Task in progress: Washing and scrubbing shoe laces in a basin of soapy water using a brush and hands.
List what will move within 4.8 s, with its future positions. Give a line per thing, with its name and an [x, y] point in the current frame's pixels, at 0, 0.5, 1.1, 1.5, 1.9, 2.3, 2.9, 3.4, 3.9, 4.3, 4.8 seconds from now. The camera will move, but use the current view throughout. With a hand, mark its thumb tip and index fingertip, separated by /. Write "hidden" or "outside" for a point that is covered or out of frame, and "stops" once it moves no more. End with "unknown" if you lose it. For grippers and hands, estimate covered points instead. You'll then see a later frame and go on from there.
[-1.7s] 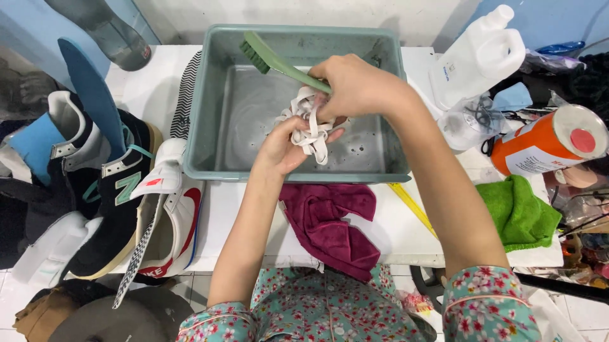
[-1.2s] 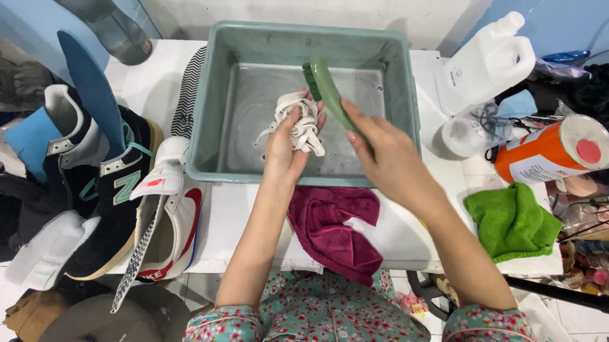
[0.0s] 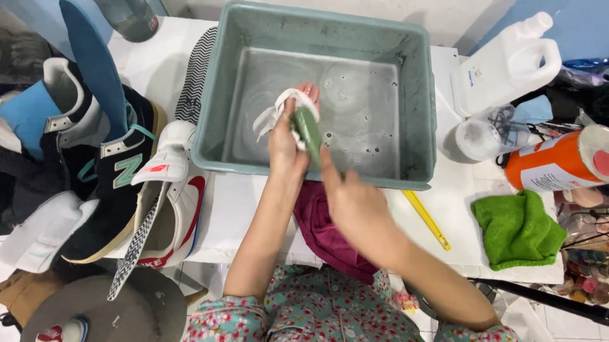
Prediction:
bunch of white shoelaces: [287, 110] [295, 109] [335, 138] [343, 153] [332, 146] [327, 136] [316, 124] [312, 122] [286, 114] [299, 114] [296, 108]
green scrub brush: [312, 141] [314, 134] [434, 62] [347, 103] [351, 86] [350, 89] [304, 113] [395, 123] [314, 142] [308, 159] [317, 107]
left hand: [290, 94]/[300, 85] [298, 92]/[306, 89] [348, 135]/[347, 126] [354, 158]/[359, 153] [346, 151]/[349, 145] [335, 134]/[330, 127] [323, 109]/[326, 86] [311, 98]/[312, 82] [296, 96]/[304, 80] [286, 93]/[299, 78] [296, 97]/[303, 89]
right hand: [330, 188]/[325, 152] [325, 182]/[324, 148] [408, 96]/[407, 83] [359, 149]/[380, 135] [362, 134]/[367, 124] [362, 137]/[369, 135] [316, 152]/[315, 138] [399, 144]/[395, 114] [319, 185]/[319, 147] [318, 210]/[313, 175] [322, 139]/[323, 106]

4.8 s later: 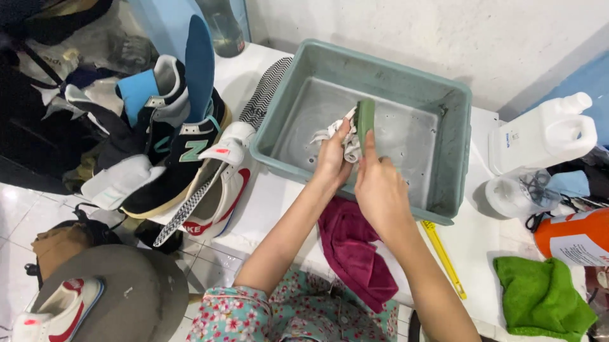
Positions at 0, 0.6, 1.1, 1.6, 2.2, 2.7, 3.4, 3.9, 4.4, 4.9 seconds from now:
bunch of white shoelaces: [343, 136] [341, 139] [337, 137] [350, 156] [372, 170] [377, 109] [368, 143] [355, 142] [356, 129] [362, 128]
green scrub brush: [365, 133] [367, 129] [360, 157] outside [531, 196] [575, 217] [527, 169] [385, 133] [366, 164] [370, 155]
left hand: [346, 126]/[352, 122] [346, 121]/[355, 116] [345, 124]/[352, 113] [352, 127]/[357, 122] [360, 152]/[379, 143] [384, 109]/[394, 85] [372, 114]/[380, 110] [356, 114]/[371, 108] [348, 115]/[363, 108] [353, 110]/[367, 111]
right hand: [364, 161]/[370, 134] [362, 159]/[372, 130] [356, 202]/[365, 168] outside [544, 192]/[542, 199] [591, 241]/[585, 219] [522, 210]/[531, 181] [386, 180]/[389, 142] [368, 219]/[369, 178] [370, 209]/[372, 170]

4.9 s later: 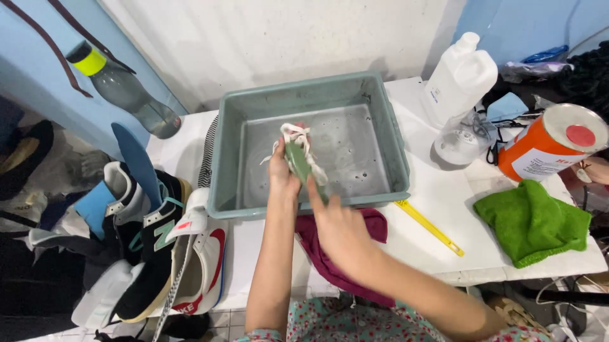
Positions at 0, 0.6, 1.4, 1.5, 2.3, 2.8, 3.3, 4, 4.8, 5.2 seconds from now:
bunch of white shoelaces: [299, 144] [300, 152] [312, 138] [308, 132] [306, 130] [296, 139] [296, 134] [303, 133] [288, 138] [326, 141]
green scrub brush: [303, 169] [314, 140] [335, 130] [333, 120] [309, 94] [299, 138] [308, 180] [297, 160] [318, 186] [380, 109]
left hand: [283, 134]/[296, 128] [283, 137]/[295, 130] [340, 125]/[342, 119] [334, 130]/[332, 115] [305, 121]/[299, 104] [289, 125]/[296, 114] [282, 123]/[289, 112] [282, 122]/[301, 109] [270, 122]/[284, 107] [329, 165]/[346, 135]
right hand: [324, 215]/[311, 180] [327, 162]/[320, 148] [316, 158]/[326, 154] [316, 148]/[324, 147] [318, 118]/[321, 101] [313, 170]/[309, 147] [322, 215]/[321, 192] [311, 196]/[310, 171] [331, 219]/[325, 194] [367, 144]/[371, 130]

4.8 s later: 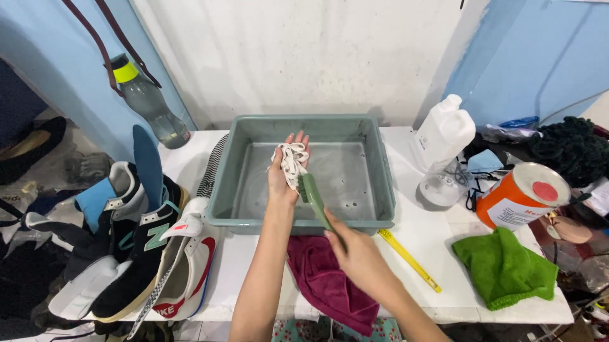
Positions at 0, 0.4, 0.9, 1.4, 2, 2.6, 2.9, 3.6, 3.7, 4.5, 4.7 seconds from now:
bunch of white shoelaces: [293, 161] [329, 166] [311, 142] [299, 155] [297, 152] [296, 157] [291, 153] [303, 155] [303, 155] [285, 152] [288, 149]
green scrub brush: [318, 204] [381, 145] [341, 120] [332, 129] [306, 150] [304, 160] [309, 147] [311, 113] [297, 109] [315, 151] [319, 143]
left hand: [279, 146]/[293, 134] [329, 187]/[347, 163] [318, 138]/[314, 122] [296, 136]/[299, 122] [293, 134]/[308, 124] [290, 138]/[303, 126] [279, 135]/[289, 126] [302, 135]/[314, 131] [290, 127]/[317, 135] [288, 146]/[295, 134] [296, 140]/[298, 133]
right hand: [327, 235]/[323, 213] [365, 174]/[369, 162] [331, 149]/[333, 142] [329, 159]/[337, 148] [313, 185]/[311, 160] [310, 193]/[307, 168] [315, 166]/[321, 146] [313, 145]/[318, 141] [305, 142]/[311, 135] [303, 191]/[311, 173] [314, 167]/[322, 149]

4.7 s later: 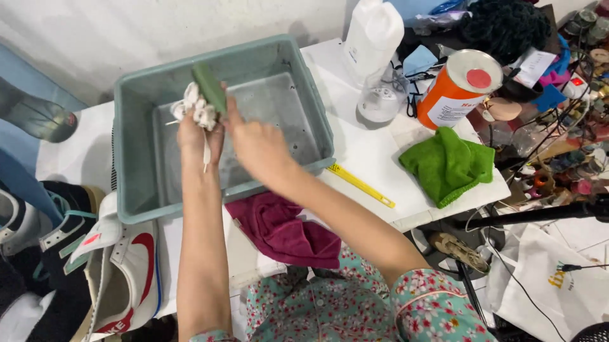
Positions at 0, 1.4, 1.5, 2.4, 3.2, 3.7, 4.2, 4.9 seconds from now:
bunch of white shoelaces: [195, 108] [270, 136] [262, 127] [196, 70] [201, 83] [222, 77] [228, 83] [213, 80]
green scrub brush: [214, 95] [432, 160] [430, 160] [405, 165] [369, 145] stops
left hand: [199, 95]/[200, 84] [259, 145]/[275, 128] [258, 129]/[266, 126] [219, 31]/[197, 58] [180, 31]/[187, 69] [197, 31]/[206, 69] [207, 45]/[239, 59] [173, 45]/[206, 65]
right hand: [226, 125]/[230, 99] [426, 170]/[421, 156] [425, 171]/[420, 156] [404, 185]/[413, 164] [389, 155]/[393, 140] [250, 125]/[257, 116] [222, 61]/[218, 59] [235, 103]/[240, 101]

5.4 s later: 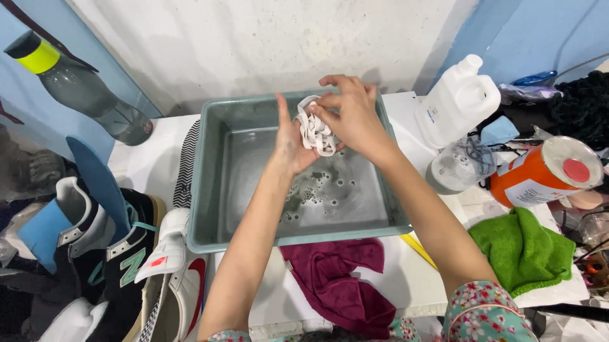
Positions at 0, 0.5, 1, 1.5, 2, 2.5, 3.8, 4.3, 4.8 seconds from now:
bunch of white shoelaces: [316, 128] [318, 136] [321, 123] [304, 119] [272, 118] [311, 126] [283, 133] [289, 134] [292, 127]
left hand: [275, 92]/[327, 97] [315, 125]/[308, 113] [329, 107]/[307, 97] [312, 119]/[307, 97] [283, 91]/[284, 120] [320, 131]/[326, 126] [248, 90]/[262, 130] [274, 117]/[277, 129] [284, 102]/[297, 117]
right hand: [311, 109]/[313, 109] [313, 160]/[308, 95] [320, 132]/[326, 120] [314, 136]/[316, 96] [327, 110]/[335, 90] [308, 129]/[306, 118] [325, 115]/[315, 110] [301, 138]/[298, 122] [294, 144]/[295, 144]

